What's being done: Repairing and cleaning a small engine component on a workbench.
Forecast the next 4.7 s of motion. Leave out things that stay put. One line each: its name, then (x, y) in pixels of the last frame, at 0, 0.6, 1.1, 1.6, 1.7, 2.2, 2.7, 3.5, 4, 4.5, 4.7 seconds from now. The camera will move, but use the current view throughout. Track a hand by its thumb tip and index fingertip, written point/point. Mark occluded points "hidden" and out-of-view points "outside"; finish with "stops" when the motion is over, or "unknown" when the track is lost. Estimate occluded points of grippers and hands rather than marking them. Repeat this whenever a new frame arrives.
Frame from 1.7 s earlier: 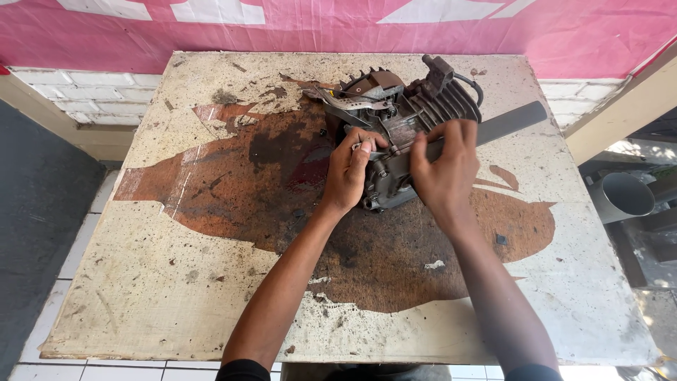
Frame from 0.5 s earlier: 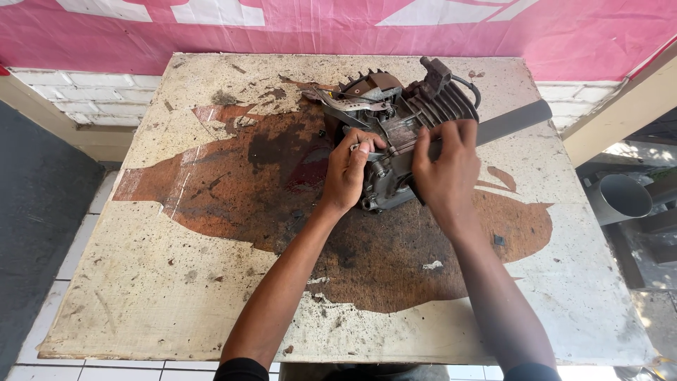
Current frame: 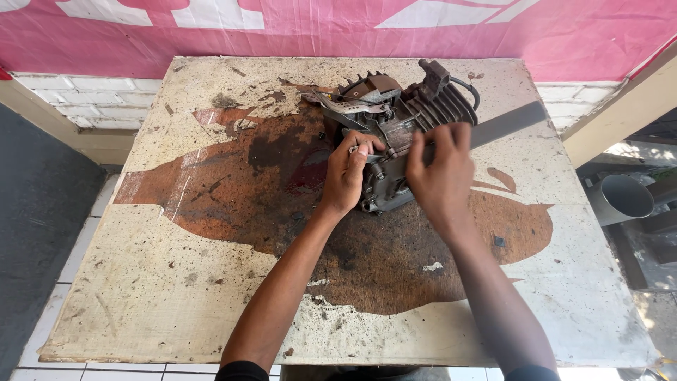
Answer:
right hand: (415, 136)/(423, 144) (409, 138)/(414, 148) (413, 135)/(418, 146) (416, 134)/(418, 146) (427, 132)/(434, 142) (435, 130)/(438, 139) (427, 133)/(433, 140) (434, 133)/(437, 141) (437, 134)/(438, 140) (435, 133)/(435, 142) (403, 142)/(412, 150)

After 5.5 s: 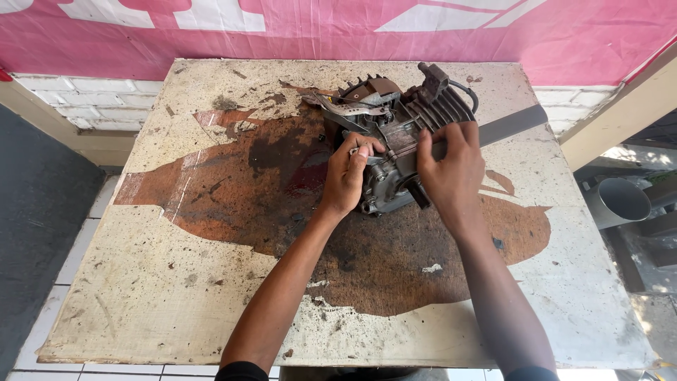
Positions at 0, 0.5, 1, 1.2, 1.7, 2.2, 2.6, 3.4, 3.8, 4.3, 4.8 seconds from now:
long flat metal file: (473, 139) (472, 138) (468, 139) (470, 138) (472, 140) (461, 131) (465, 131) (477, 139) (485, 140) (480, 140) (488, 136)
right hand: (424, 135)/(431, 145) (417, 137)/(427, 147) (409, 142)/(418, 152) (414, 137)/(426, 146) (412, 131)/(438, 144) (378, 166)/(416, 146) (389, 155)/(419, 142) (411, 148)/(420, 152) (434, 136)/(435, 143) (431, 136)/(436, 143) (436, 135)/(442, 140)

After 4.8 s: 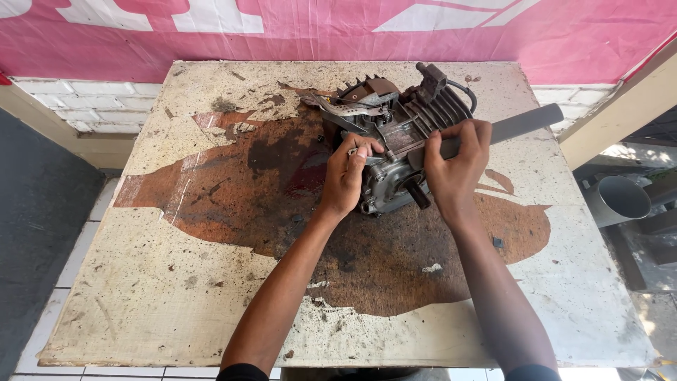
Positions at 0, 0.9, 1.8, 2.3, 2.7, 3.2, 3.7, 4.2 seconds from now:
long flat metal file: (487, 135) (475, 136) (468, 136) (469, 132) (467, 133) (465, 135) (469, 131) (472, 131)
right hand: (435, 136)/(440, 140) (423, 137)/(429, 141) (414, 141)/(418, 145) (408, 141)/(419, 147) (395, 148)/(408, 151) (395, 147)/(409, 151) (397, 145)/(413, 147) (403, 142)/(415, 148)

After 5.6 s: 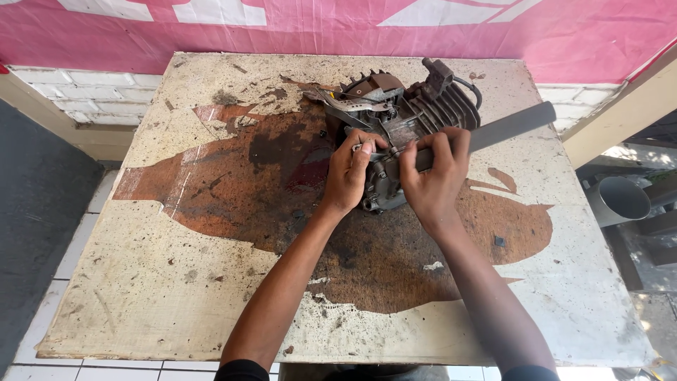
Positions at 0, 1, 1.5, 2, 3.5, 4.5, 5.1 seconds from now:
right hand: (412, 143)/(420, 152) (411, 137)/(412, 150) (418, 135)/(417, 150) (414, 136)/(416, 148) (425, 133)/(430, 140) (419, 138)/(422, 148) (404, 144)/(414, 150)

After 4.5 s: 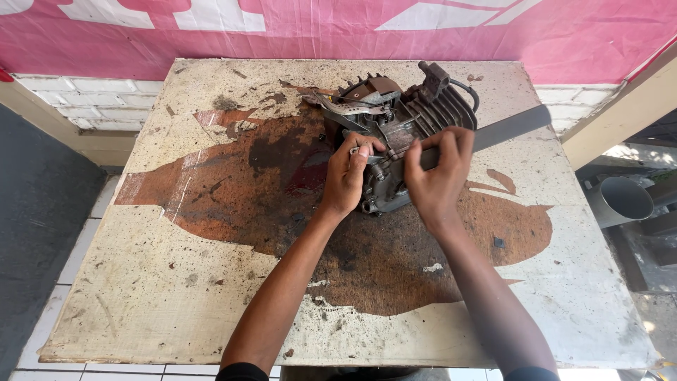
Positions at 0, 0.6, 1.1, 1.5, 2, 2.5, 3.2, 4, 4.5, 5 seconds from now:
long flat metal file: (474, 141) (464, 142) (465, 139) (461, 141) (466, 133) (468, 129) (484, 130) (496, 127) (495, 129) (476, 132)
right hand: (417, 141)/(421, 150) (403, 146)/(412, 152) (408, 142)/(419, 147) (398, 148)/(414, 152) (398, 145)/(412, 150) (404, 140)/(414, 147) (428, 131)/(432, 140) (425, 130)/(445, 138) (424, 131)/(445, 139) (396, 147)/(434, 138)

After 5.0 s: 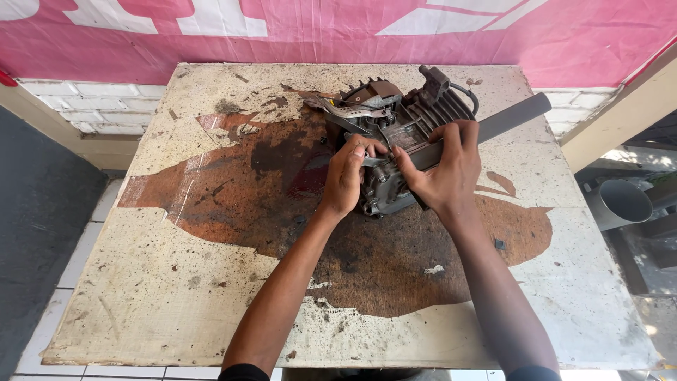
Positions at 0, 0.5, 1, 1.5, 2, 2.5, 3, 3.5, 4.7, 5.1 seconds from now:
right hand: (397, 149)/(433, 140) (401, 144)/(434, 141) (393, 148)/(424, 146) (394, 147)/(418, 147) (398, 148)/(415, 148) (395, 151)/(415, 148) (395, 149)/(414, 149) (392, 153)/(413, 150) (419, 143)/(433, 147) (420, 141)/(439, 143)

